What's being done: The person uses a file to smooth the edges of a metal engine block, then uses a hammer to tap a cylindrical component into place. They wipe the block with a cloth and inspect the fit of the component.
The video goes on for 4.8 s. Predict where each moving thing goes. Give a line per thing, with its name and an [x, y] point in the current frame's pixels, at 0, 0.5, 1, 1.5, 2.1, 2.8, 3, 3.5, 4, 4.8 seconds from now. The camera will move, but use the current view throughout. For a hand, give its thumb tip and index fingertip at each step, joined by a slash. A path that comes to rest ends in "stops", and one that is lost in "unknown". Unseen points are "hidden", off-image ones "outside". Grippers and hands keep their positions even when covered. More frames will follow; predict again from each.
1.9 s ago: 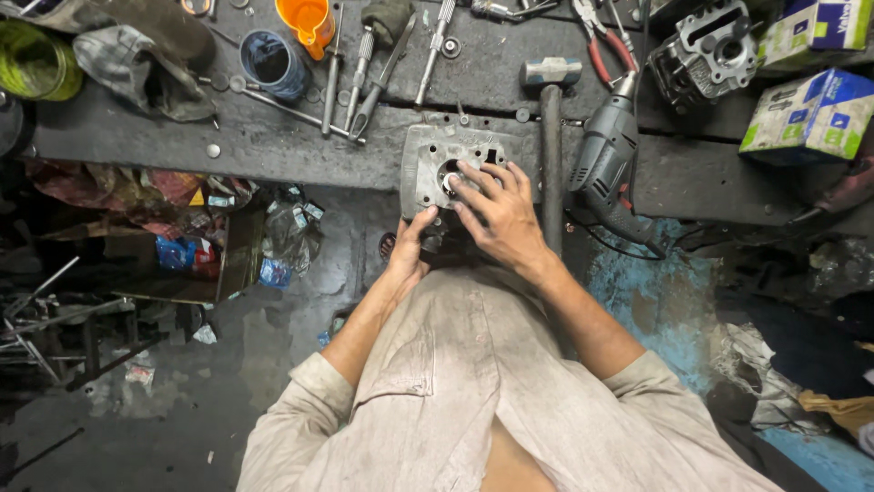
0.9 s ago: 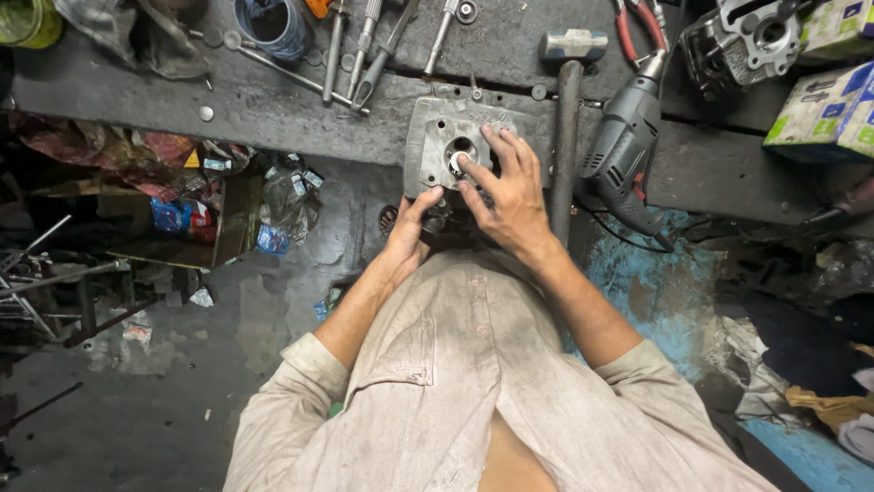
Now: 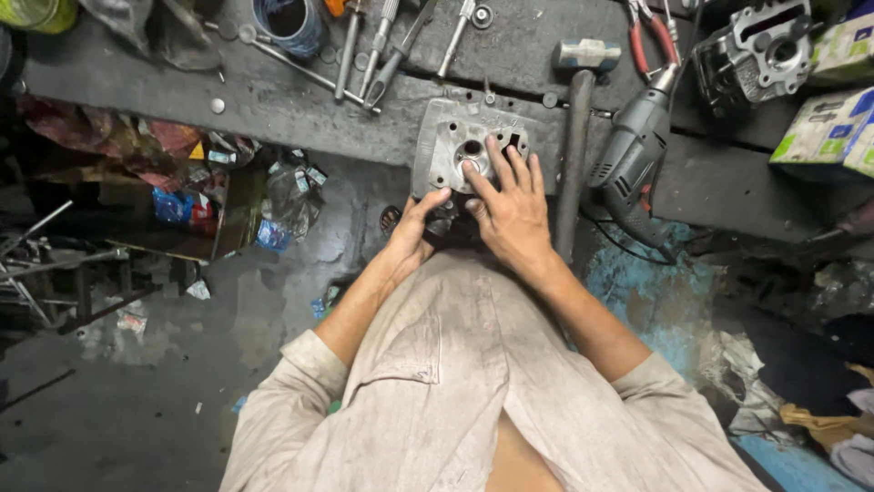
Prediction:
grey metal cylinder head: [470, 154] [476, 155] [486, 85] [492, 97] [500, 104] [500, 95] [499, 92] [493, 94] [487, 95] [484, 95]
left hand: [445, 190]/[443, 182] [445, 192]/[469, 191] [460, 117]/[458, 134] [498, 163]/[470, 66] [509, 150]/[480, 73] [513, 150]/[474, 71] [514, 143]/[474, 68] [507, 148]/[472, 64] [493, 132]/[468, 62] [499, 139]/[465, 61]
right hand: [469, 199]/[464, 164] [476, 185]/[477, 157] [499, 46]/[509, 41] [502, 62]/[501, 50] [522, 70]/[509, 54] [522, 60]/[520, 43] [518, 61]/[511, 48] [515, 60]/[504, 48] [503, 60]/[497, 48] [500, 63]/[497, 49]

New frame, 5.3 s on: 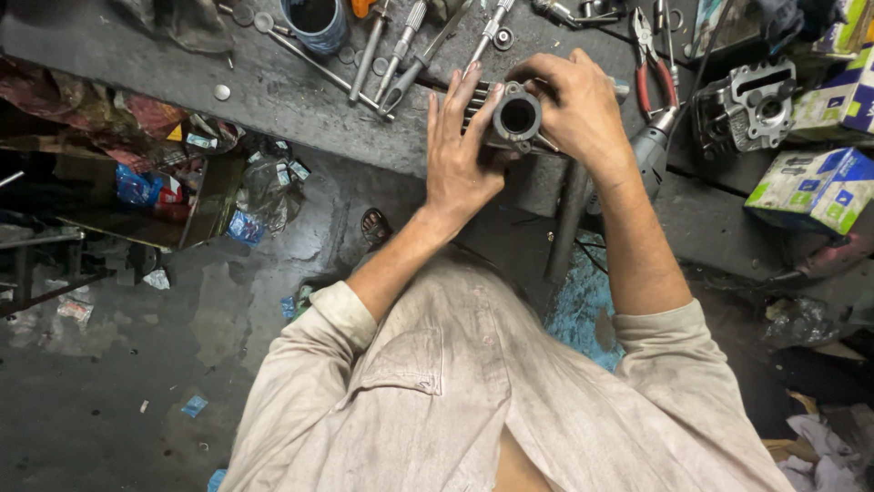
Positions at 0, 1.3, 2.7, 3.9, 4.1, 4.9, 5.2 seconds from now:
grey metal cylinder head: [508, 115] [501, 111] [462, 179] [469, 182] [468, 182] [465, 182] [462, 178]
small engine valve: hidden hidden [458, 189] [465, 195] [465, 195] [513, 121] [531, 94]
left hand: [511, 158]/[501, 84] [506, 164]/[487, 87] [422, 204]/[424, 201] [431, 210]/[432, 202] [431, 209]/[434, 204] [428, 199]/[422, 185] [428, 194]/[420, 181]
right hand: [528, 88]/[517, 76] [520, 80]/[520, 63] [460, 207]/[466, 190] [467, 206]/[494, 187] [466, 207]/[481, 187] outside [540, 95]/[544, 74]

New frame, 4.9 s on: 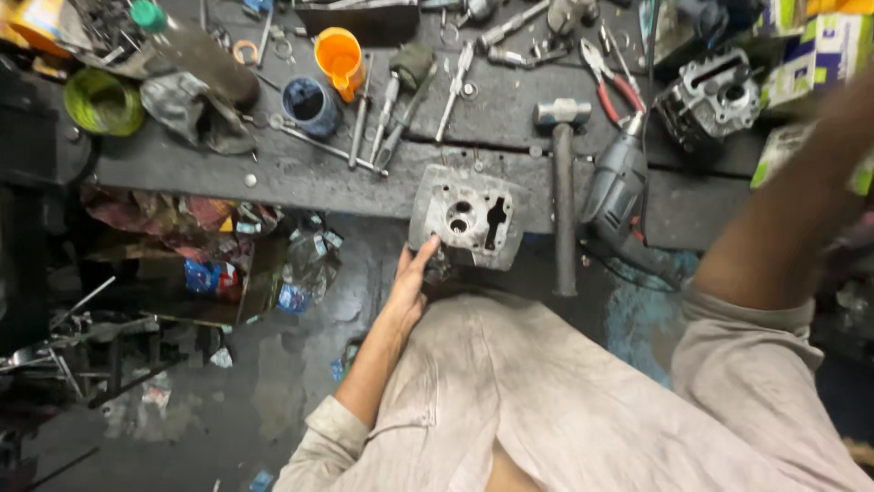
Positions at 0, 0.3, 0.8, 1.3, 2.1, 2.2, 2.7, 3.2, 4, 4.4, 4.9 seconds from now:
grey metal cylinder head: [468, 220] [466, 217] [464, 217] [466, 221] [342, 227] [273, 232] [51, 246] outside outside stops
small engine valve: [496, 157] [507, 131] [521, 81] [521, 82] hidden hidden hidden hidden hidden hidden hidden
grey cloth rag: [191, 113] [191, 113] [191, 113] [191, 113] [191, 113] [191, 113] [191, 113] [191, 113] [191, 113] [215, 102] [198, 154]
left hand: [434, 240]/[430, 230] [433, 236]/[428, 227] [422, 246]/[417, 235] [427, 245]/[390, 219] [359, 286]/[303, 242] [313, 296]/[253, 263] [162, 272]/[99, 283] [115, 259]/[88, 272] outside/[29, 293] [196, 337]/[204, 336] [199, 284]/[203, 265]
right hand: outside [513, 130]/[513, 113] [516, 70]/[522, 48] [512, 208]/[532, 177] [406, 224]/[415, 207] [343, 213]/[353, 190] [100, 188]/[132, 153] [74, 223]/[91, 193] [206, 173]/[193, 140] [268, 136]/[214, 72] [195, 130]/[197, 121]

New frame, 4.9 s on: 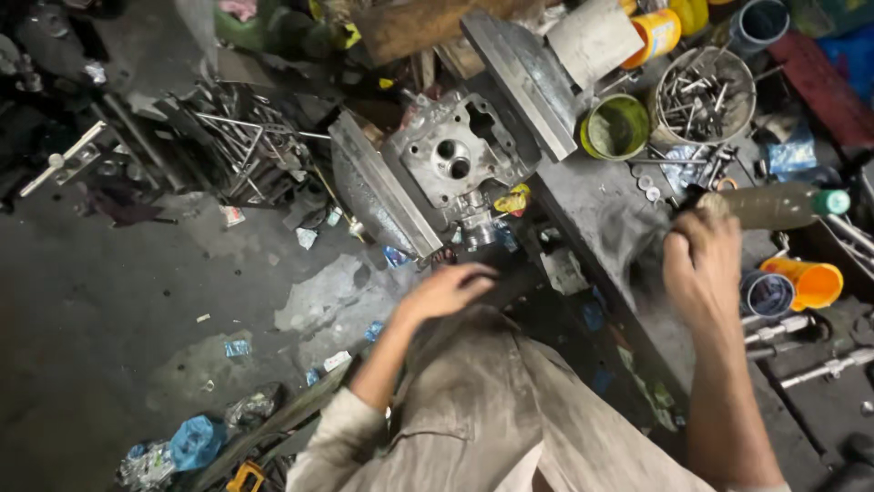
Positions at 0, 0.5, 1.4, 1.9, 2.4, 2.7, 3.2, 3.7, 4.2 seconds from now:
grey cloth rag: [653, 253] [489, 279] [500, 208] [504, 203] [492, 127] [492, 198] [511, 226] [514, 301] [516, 300]
left hand: [492, 286]/[497, 267] [472, 283]/[470, 263] [507, 300]/[521, 283] [501, 305]/[516, 291] [493, 306]/[507, 292] [481, 305]/[494, 291] [457, 315]/[476, 300] [517, 324]/[510, 259] [488, 301]/[473, 288]
right hand: [662, 230]/[666, 222] [538, 286]/[543, 264] [454, 212]/[474, 157] [504, 192]/[502, 167] [485, 163]/[483, 153] [491, 209]/[492, 190] [535, 229]/[530, 186] [553, 328]/[533, 306] [540, 313]/[536, 268]

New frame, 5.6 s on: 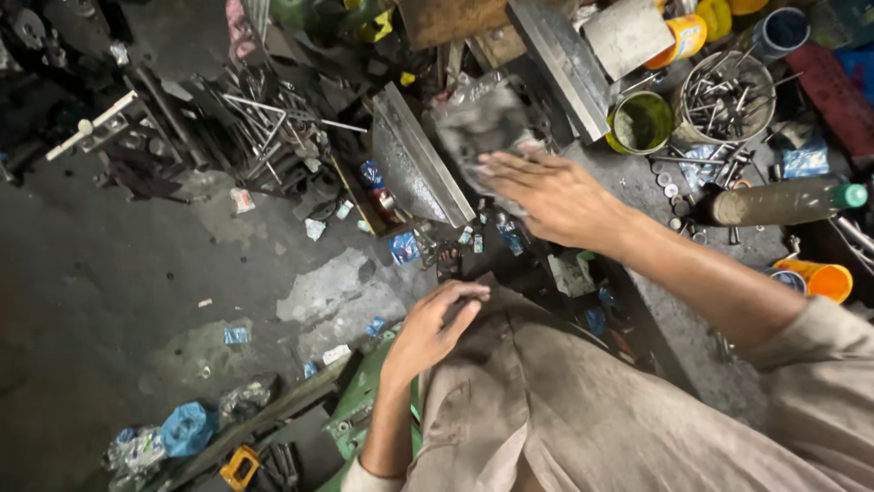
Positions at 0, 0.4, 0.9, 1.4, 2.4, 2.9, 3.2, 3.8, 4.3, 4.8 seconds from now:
grey cloth rag: [489, 137] [461, 112] [579, 278] [655, 227] [681, 209] stops
file with black handle: hidden hidden hidden [792, 356] [830, 352] [857, 350] [752, 332] [580, 208] [522, 201] [529, 195]
left hand: [478, 304]/[482, 291] [498, 304]/[504, 289] [534, 306]/[524, 254] [607, 203]/[619, 187] [608, 279]/[609, 265] [592, 310]/[593, 294] [532, 315]/[531, 298] [396, 222]/[392, 212] [423, 163]/[413, 136] [419, 158]/[410, 137]
right hand: [527, 188]/[491, 151] [479, 194]/[454, 155] [562, 292]/[557, 259] [609, 348]/[610, 323] outside [808, 333]/[802, 328] [746, 310]/[685, 292] [549, 184]/[559, 177] [520, 197]/[532, 194] [516, 207]/[530, 194]

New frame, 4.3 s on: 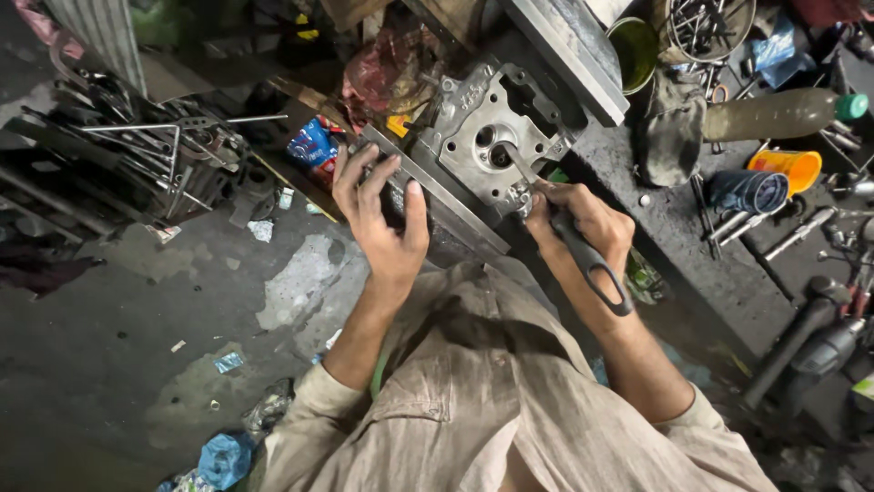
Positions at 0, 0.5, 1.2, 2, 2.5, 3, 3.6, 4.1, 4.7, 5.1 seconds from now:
file with black handle: [563, 225] [573, 221] [577, 69] [531, 107] [558, 90] [575, 203] [578, 100] [609, 103] [745, 135] [683, 168]
left hand: [412, 186]/[393, 162] [402, 179]/[388, 162] [396, 178]/[383, 166] [401, 176]/[390, 172] [401, 179]/[392, 175] [400, 177]/[391, 174] [408, 175]/[397, 173] [407, 175]/[396, 173] [401, 172]/[374, 154] [400, 157]/[371, 142]
right hand: [537, 201]/[549, 193] [536, 212]/[550, 197] [538, 116]/[535, 113] [495, 163]/[472, 121] [545, 135]/[525, 114] [552, 161]/[552, 169] [541, 139]/[541, 120] [553, 140]/[544, 135] [673, 136]/[666, 153] [655, 169]/[651, 188]

